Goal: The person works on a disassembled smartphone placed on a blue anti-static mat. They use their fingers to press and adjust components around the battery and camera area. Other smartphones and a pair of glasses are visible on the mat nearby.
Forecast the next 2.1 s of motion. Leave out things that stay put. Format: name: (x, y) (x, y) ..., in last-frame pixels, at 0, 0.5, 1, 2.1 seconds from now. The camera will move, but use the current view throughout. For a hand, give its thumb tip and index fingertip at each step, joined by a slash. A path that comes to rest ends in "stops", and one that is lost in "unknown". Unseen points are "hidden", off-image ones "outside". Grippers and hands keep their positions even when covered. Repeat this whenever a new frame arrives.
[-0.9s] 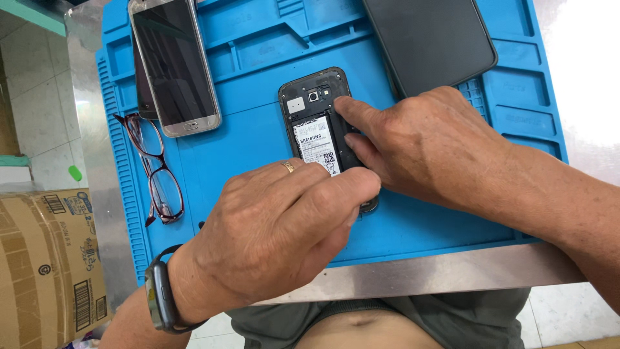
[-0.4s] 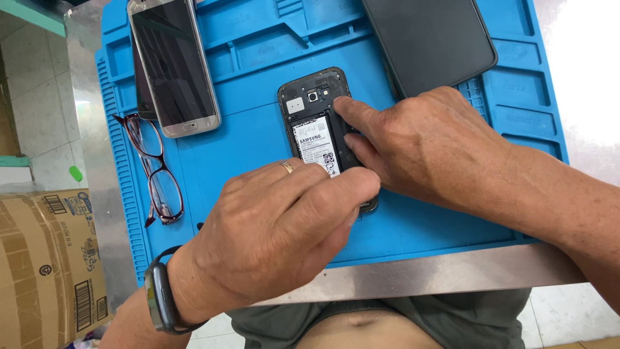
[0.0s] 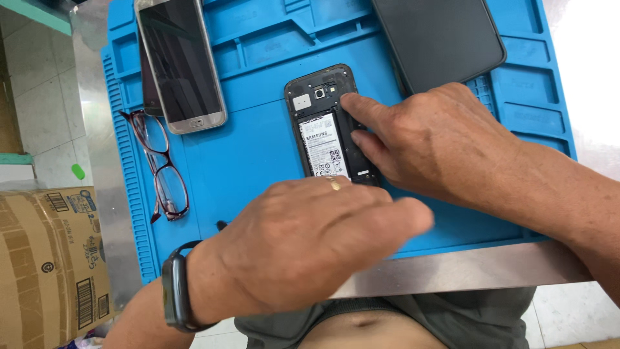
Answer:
left hand: (386, 238)/(418, 210) (392, 200)/(397, 175) (392, 215)/(411, 197) (386, 209)/(345, 215)
right hand: (363, 136)/(351, 95) (380, 153)/(350, 99) (361, 139)/(349, 96) (362, 140)/(350, 97)

